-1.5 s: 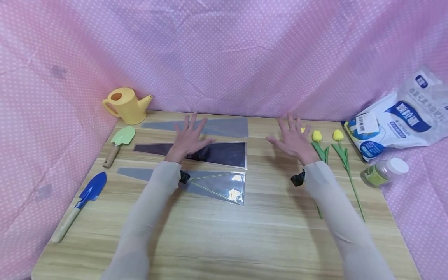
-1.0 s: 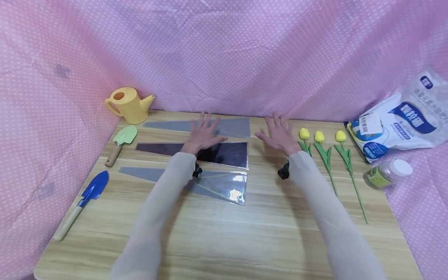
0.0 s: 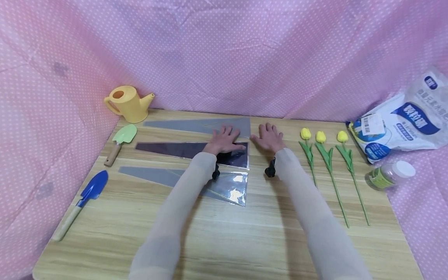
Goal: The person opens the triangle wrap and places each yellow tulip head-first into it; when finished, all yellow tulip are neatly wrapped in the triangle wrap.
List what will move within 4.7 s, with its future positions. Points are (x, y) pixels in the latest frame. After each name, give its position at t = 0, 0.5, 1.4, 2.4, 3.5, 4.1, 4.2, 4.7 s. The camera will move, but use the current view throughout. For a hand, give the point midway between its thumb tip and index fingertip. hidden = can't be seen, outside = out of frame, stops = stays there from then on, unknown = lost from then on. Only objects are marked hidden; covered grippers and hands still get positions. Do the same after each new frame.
right hand: (255, 131) (254, 131) (250, 129) (245, 121) (243, 120) (242, 122) (243, 122) (247, 124)

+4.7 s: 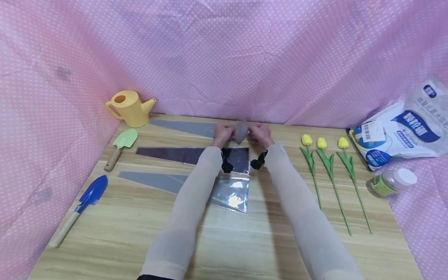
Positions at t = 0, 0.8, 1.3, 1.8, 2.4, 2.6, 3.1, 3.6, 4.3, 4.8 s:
yellow tulip: (312, 172) (312, 172) (312, 172) (312, 172) (312, 172) (312, 172) (312, 172) (312, 172) (328, 175) (327, 175)
right hand: (248, 129) (253, 136) (250, 131) (273, 126) (316, 148) (321, 155) (321, 173) (320, 183) (318, 187) (319, 187)

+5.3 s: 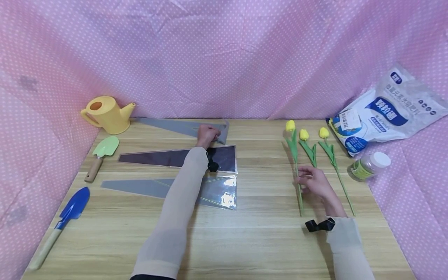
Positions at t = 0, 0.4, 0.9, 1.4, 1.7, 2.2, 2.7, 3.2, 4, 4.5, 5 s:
yellow tulip: (295, 163) (297, 159) (294, 152) (298, 142) (296, 140) (284, 131) (280, 124) (276, 120) (274, 118) (274, 118) (269, 115)
left hand: (218, 133) (218, 133) (217, 133) (217, 133) (217, 133) (217, 133) (217, 133) (217, 133) (217, 129) (222, 125) (224, 125)
right hand: (297, 174) (295, 171) (290, 161) (284, 152) (281, 146) (274, 133) (267, 125) (262, 118) (257, 118) (257, 118) (256, 114)

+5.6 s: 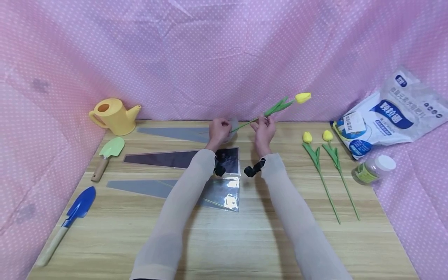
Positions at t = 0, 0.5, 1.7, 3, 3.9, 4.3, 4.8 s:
grey triangular flower wrap: (192, 135) (192, 135) (193, 136) (197, 134) (199, 134) stops
yellow tulip: (263, 116) (256, 121) (242, 124) (237, 127) (226, 128) (225, 128) (232, 129)
left hand: (230, 125) (230, 125) (233, 123) (236, 121) (240, 121) (242, 122) (232, 120)
right hand: (260, 114) (259, 117) (256, 117) (260, 121) (249, 123) (247, 123) (253, 122)

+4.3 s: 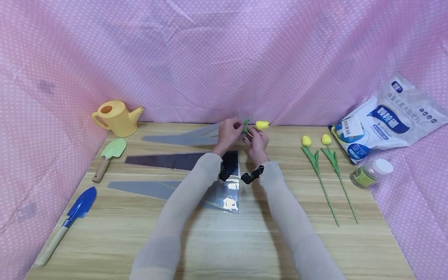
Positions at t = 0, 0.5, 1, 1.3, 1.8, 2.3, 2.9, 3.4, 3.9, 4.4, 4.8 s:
grey triangular flower wrap: (199, 138) (203, 138) (210, 136) (213, 135) (215, 134) (214, 134) (214, 135) (214, 134) (215, 134) (215, 134) (210, 134)
yellow tulip: (226, 131) (232, 131) (235, 131) (238, 131) (240, 132) (239, 131) (231, 132) (228, 132) (220, 132) (214, 133) (209, 133)
left hand: (242, 124) (233, 123) (219, 133) (210, 135) stops
right hand: (247, 125) (253, 125) (257, 125) (262, 125) (264, 126) (273, 122) (273, 124) (269, 124) (264, 125) (260, 126) (256, 132)

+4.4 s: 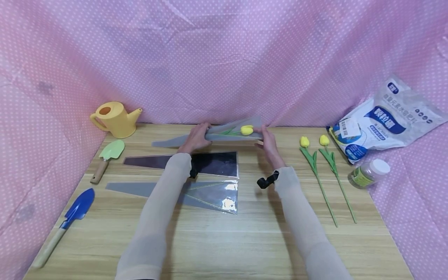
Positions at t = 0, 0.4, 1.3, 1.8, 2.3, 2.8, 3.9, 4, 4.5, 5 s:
grey triangular flower wrap: (214, 135) (209, 135) (201, 135) stops
yellow tulip: (212, 134) (208, 134) (201, 135) stops
left hand: (209, 135) (206, 134) (200, 134) (197, 134) (195, 133) (200, 141) (222, 177) (223, 178) unknown
right hand: (258, 127) (255, 133) (246, 139) (243, 140) (249, 143) (248, 152) (241, 167) (241, 167) (237, 166) (231, 164)

